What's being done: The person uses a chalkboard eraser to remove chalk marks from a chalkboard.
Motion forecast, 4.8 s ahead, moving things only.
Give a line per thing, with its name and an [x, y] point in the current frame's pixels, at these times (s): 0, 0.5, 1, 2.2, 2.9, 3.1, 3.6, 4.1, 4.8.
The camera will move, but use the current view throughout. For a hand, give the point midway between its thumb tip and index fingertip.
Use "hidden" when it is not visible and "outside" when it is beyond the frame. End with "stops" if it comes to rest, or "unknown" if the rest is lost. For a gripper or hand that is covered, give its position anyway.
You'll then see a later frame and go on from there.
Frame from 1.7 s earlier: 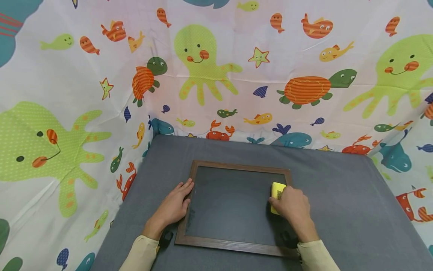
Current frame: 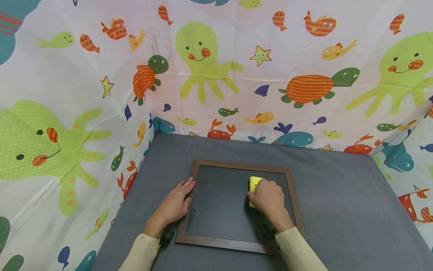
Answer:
yellow chalkboard eraser: [256, 192] [246, 190] [236, 188] [210, 183] [205, 184] [204, 186] [205, 191] [208, 201] [216, 220]
right hand: [256, 192] [247, 190] [235, 188] [210, 185] [208, 184] [209, 184] [208, 189] [210, 198] [218, 213]

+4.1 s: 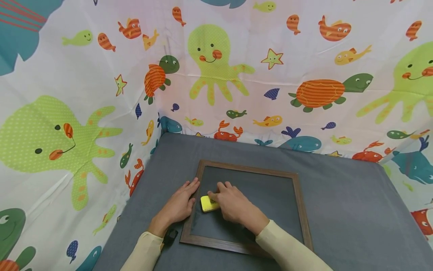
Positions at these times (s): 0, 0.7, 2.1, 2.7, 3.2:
yellow chalkboard eraser: [214, 202] [222, 221] [266, 203] [335, 201] hidden
right hand: [216, 199] [224, 215] [269, 203] [333, 200] unknown

